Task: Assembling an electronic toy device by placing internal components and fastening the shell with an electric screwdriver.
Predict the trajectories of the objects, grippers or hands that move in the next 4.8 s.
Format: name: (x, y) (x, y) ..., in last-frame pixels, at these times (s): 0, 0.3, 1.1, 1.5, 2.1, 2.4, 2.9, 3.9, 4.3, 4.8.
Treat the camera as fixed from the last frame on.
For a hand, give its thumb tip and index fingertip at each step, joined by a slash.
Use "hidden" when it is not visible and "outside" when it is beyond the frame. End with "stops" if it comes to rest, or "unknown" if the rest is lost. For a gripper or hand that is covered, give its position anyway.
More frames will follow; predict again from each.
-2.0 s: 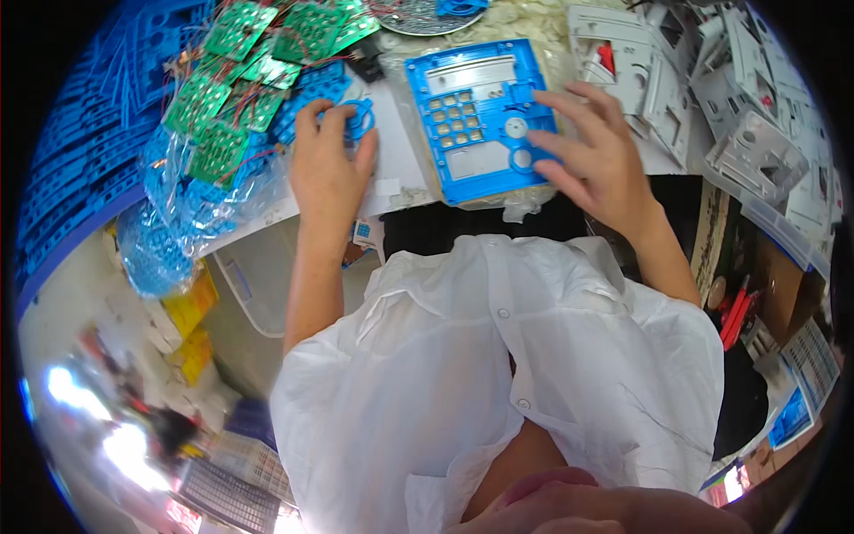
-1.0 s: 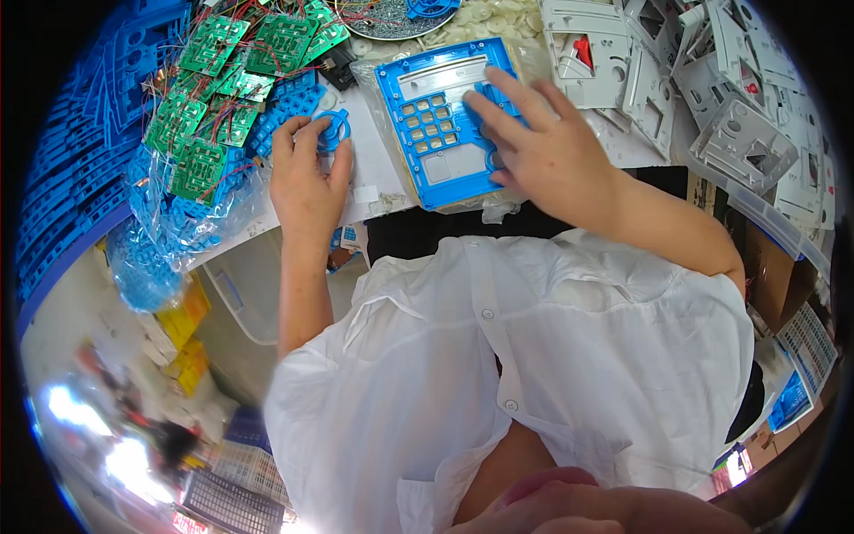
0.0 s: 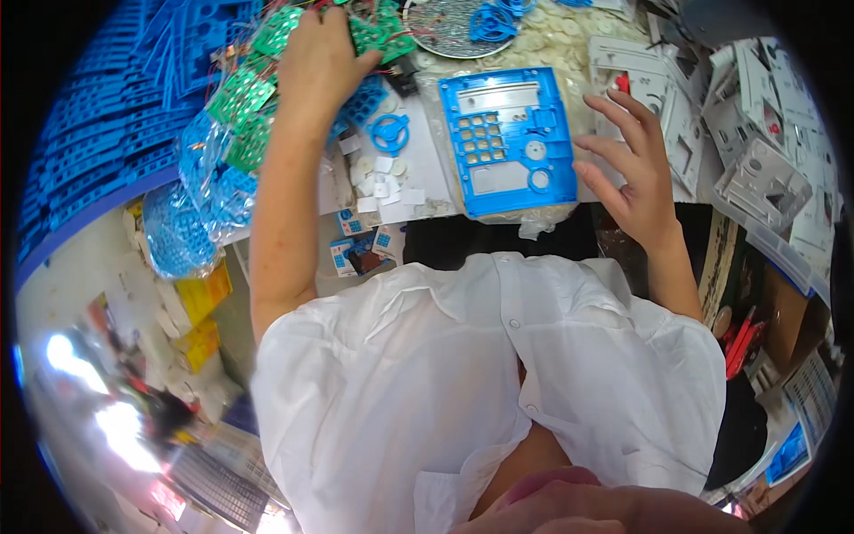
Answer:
blue rubber keypad: (363, 103) (363, 103) (351, 79) (410, 75) (489, 132) (476, 141) stops
brown and green circuit board with wires: (349, 43) (349, 43) (349, 43) (349, 43) (349, 43) (349, 43) (349, 43) (347, 31) (290, 24) (432, 53)
left hand: (367, 52)/(335, 20) (288, 1)/(270, 5) (332, 87)/(332, 74) (358, 78)/(384, 67) (415, 171)/(414, 149) (441, 181)/(445, 165) (462, 181)/(472, 158) (343, 60)/(340, 42) (247, 29)/(243, 31) (416, 96)/(418, 86)
right hand: (579, 166)/(585, 143) (588, 165)/(590, 143) (569, 176)/(567, 155) (513, 125)/(494, 117) (490, 121)/(455, 97) (477, 137)/(450, 119) (511, 166)/(484, 119) (526, 192)/(507, 140) (517, 178)/(503, 145) (467, 59)/(422, 46)

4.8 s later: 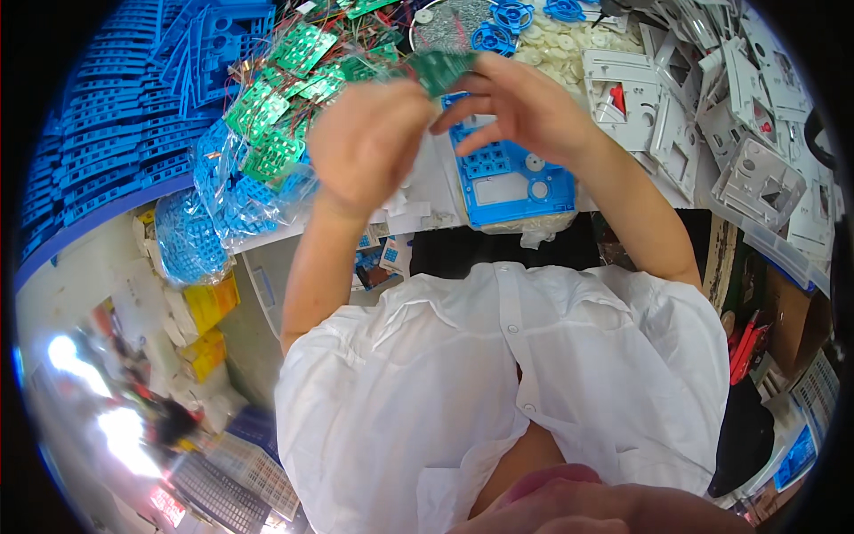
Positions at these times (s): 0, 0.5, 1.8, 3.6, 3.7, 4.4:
brown and green circuit board with wires: (439, 71) (492, 165) (438, 121) (448, 130) (446, 130) (505, 176)
left hand: (425, 110)/(427, 100) (424, 114)/(485, 128) (396, 130)/(417, 97) (390, 162)/(389, 106) (386, 161)/(389, 106) (470, 185)/(491, 161)
right hand: (472, 76)/(430, 64) (519, 150)/(491, 144) (546, 171)/(538, 159) (495, 227)/(479, 116) (503, 224)/(492, 104) (528, 216)/(473, 123)

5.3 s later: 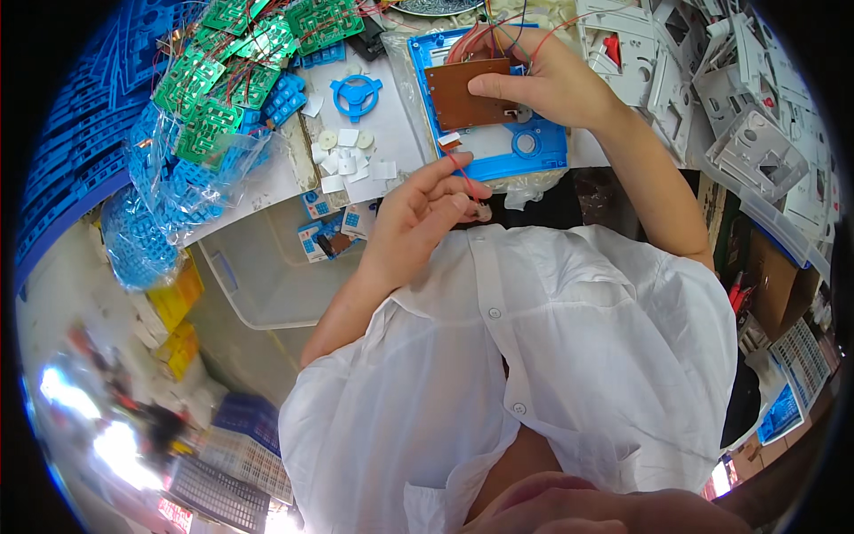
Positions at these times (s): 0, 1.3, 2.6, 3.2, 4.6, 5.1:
brown and green circuit board with wires: (472, 93) (561, 110) (475, 102) (466, 99) stops
left hand: (462, 201)/(468, 159) (459, 182)/(470, 129) (480, 194)/(498, 176) (444, 183)/(446, 145) outside outside
right hand: (471, 87)/(454, 62) (571, 96)/(552, 63) (477, 94)/(462, 71) (467, 83)/(456, 53) unknown

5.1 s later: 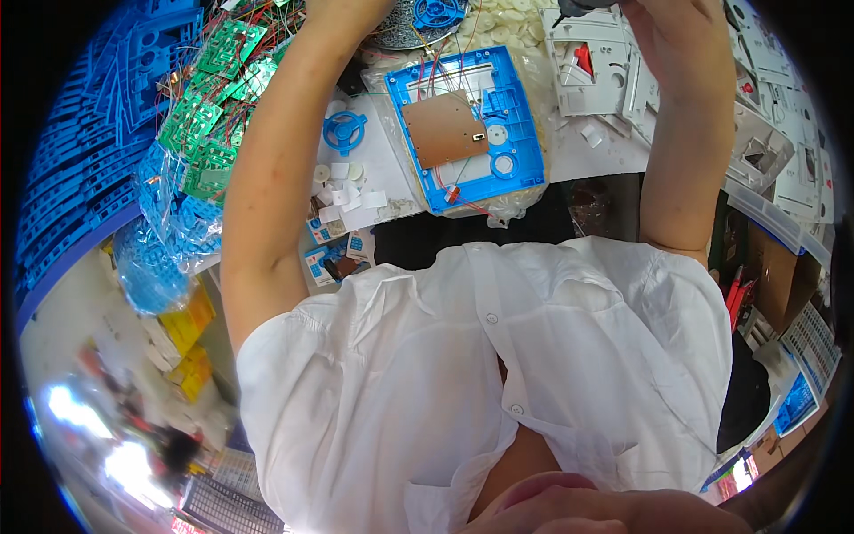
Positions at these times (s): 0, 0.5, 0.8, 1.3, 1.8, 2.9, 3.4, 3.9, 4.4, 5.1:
gray electric screwdriver: (594, 4) (690, 134) (674, 140) (655, 130) (580, 128) (642, 137) outside (589, 35) (565, 54) (567, 77)
left hand: outside (471, 156)/(465, 155) (467, 162)/(468, 160) (455, 166)/(451, 164) (438, 168)/(439, 159) (472, 161)/(471, 156) (395, 1)/(384, 3) outside (436, 111)/(424, 107) (442, 138)/(427, 141)

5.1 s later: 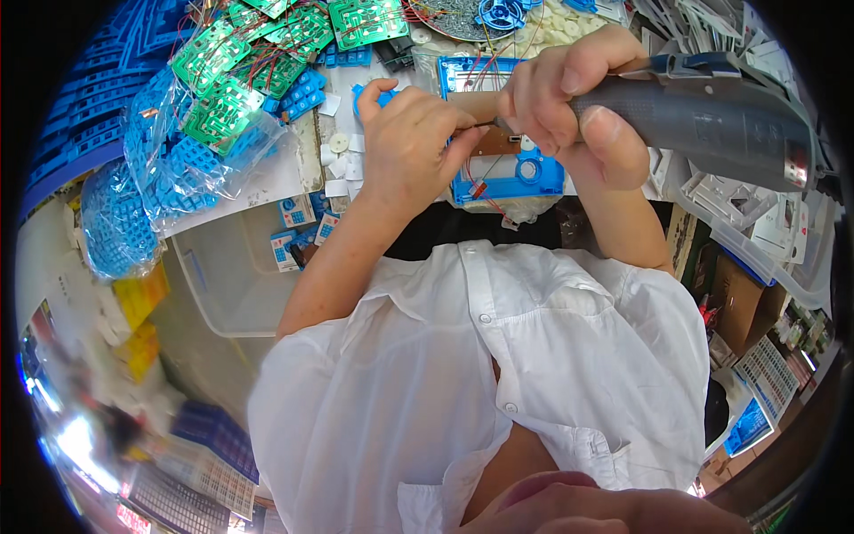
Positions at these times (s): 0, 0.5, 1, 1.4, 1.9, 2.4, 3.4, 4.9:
gray electric screwdriver: (681, 120) (633, 82) (577, 73) (714, 125) (716, 157) (642, 159) hidden hidden
left hand: (477, 131)/(465, 130) (432, 114)/(418, 118) (420, 125)/(404, 138) (480, 135)/(480, 130) (516, 143)/(516, 129) (488, 154)/(493, 140) (477, 209)/(484, 179) (475, 174)/(487, 155)
right hand: (609, 135)/(577, 85) (522, 95)/(523, 70) (457, 98)/(481, 84) (647, 130)/(616, 72) (640, 160)/(630, 118) (542, 144)/(563, 135) (512, 106)/(529, 93) (546, 171)/(549, 160)

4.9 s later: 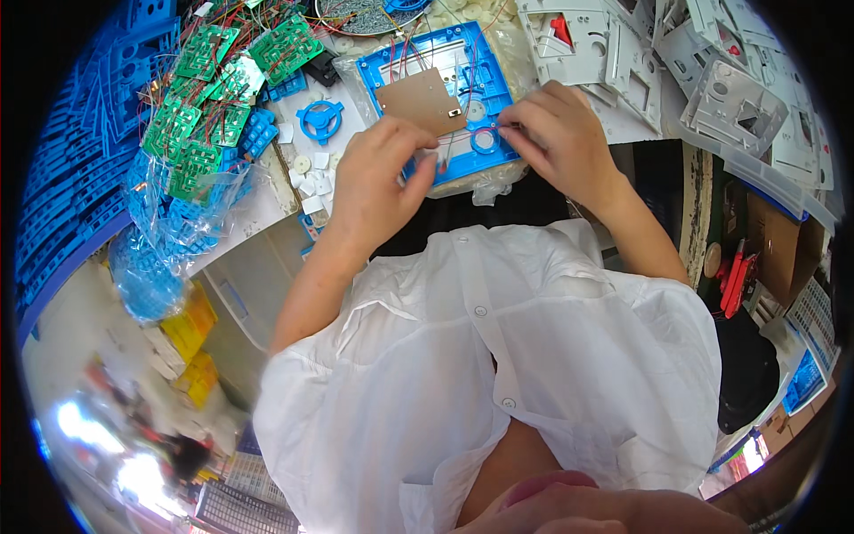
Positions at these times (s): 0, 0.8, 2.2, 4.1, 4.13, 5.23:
left hand: (429, 160)/(433, 139) (424, 153)/(428, 139) (422, 152)/(418, 143) (471, 171)/(474, 159) (479, 173)/(483, 161) (484, 186)/(504, 164)
right hand: (510, 137)/(506, 124) (516, 161)/(511, 141) (526, 147)/(520, 136) (521, 165)/(517, 159) (522, 166)/(518, 160) (517, 155)/(540, 136)

